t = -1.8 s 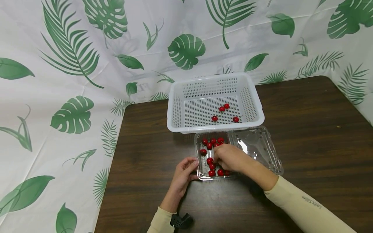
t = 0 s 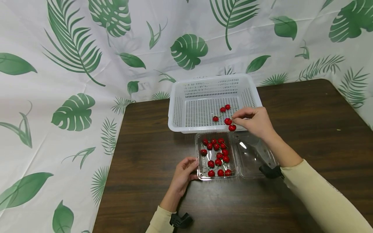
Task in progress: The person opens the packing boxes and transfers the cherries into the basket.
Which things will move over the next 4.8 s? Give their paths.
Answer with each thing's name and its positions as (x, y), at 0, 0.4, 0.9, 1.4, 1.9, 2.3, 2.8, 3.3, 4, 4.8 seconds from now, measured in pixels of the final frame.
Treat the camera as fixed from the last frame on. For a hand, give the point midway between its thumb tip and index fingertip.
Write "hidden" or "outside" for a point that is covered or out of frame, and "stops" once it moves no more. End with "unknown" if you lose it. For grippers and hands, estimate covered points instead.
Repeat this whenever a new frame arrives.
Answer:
pair of red cherries: (230, 124) (235, 118) (236, 119) (239, 120) (243, 122) stops
pair of red cherries: (215, 163) (215, 163) (215, 163) (215, 163) (215, 163) (215, 163) (213, 163) (212, 163) (212, 157) (220, 138)
right hand: (234, 118) (241, 111) (242, 114) (237, 117) (213, 153) (214, 166) (211, 167) (210, 165) (209, 160) (217, 141)

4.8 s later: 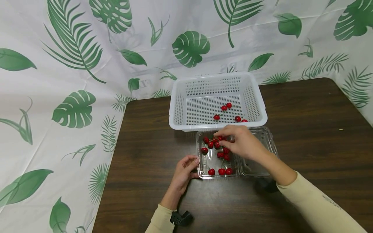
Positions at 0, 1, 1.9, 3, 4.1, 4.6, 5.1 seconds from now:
pair of red cherries: (222, 137) (239, 116) (243, 114) hidden hidden hidden hidden
pair of red cherries: (217, 172) (217, 172) (217, 172) (217, 172) (211, 172) (209, 172) (208, 168)
right hand: (218, 140) (237, 116) (241, 113) (217, 154) (210, 172) (210, 172) (210, 169)

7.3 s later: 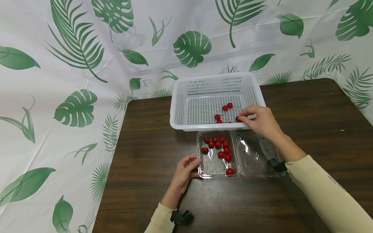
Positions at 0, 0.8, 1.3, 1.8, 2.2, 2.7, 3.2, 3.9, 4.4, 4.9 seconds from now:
pair of red cherries: (215, 145) (215, 145) (212, 145) (210, 153) (210, 153) (210, 148) (217, 138) (234, 115) stops
right hand: (241, 117) (221, 136) (209, 148) (207, 156) (207, 155) (207, 151) (213, 140) (232, 116) stops

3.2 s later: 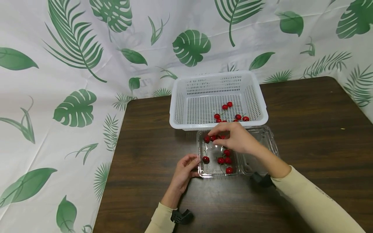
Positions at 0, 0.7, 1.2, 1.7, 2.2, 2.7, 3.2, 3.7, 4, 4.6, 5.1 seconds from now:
pair of red cherries: (216, 137) (233, 114) (236, 113) (236, 115) hidden hidden hidden hidden hidden hidden hidden
pair of dark and bright red cherries: (213, 161) (213, 161) (213, 161) (213, 161) (213, 161) (213, 161) (213, 161) (206, 160) (206, 161) (207, 158) (210, 154)
right hand: (213, 140) (232, 115) (234, 113) (234, 115) (234, 116) (225, 124) (212, 159) (208, 162) (207, 162) (207, 159) (208, 155)

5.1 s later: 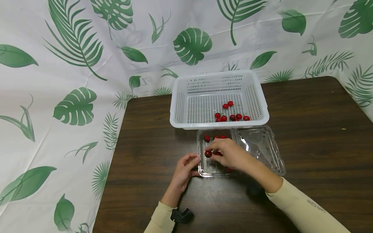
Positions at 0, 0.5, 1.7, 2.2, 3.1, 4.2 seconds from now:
pair of dark and bright red cherries: (212, 153) (220, 136) (237, 111) (239, 112) hidden hidden
right hand: (209, 154) (218, 137) (235, 111) (237, 112) (233, 116) (206, 146)

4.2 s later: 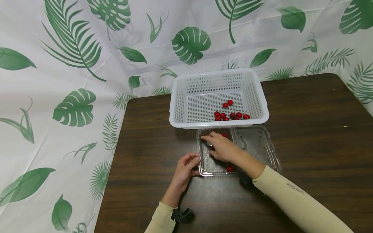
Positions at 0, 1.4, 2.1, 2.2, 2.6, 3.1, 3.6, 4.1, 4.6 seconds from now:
pair of red cherries: (207, 140) (207, 151) (212, 138) (215, 134) (231, 116) (239, 110) (241, 111) hidden hidden
right hand: (206, 145) (205, 153) (210, 139) (213, 135) (229, 118) (239, 111) (241, 111) (237, 113) (219, 132)

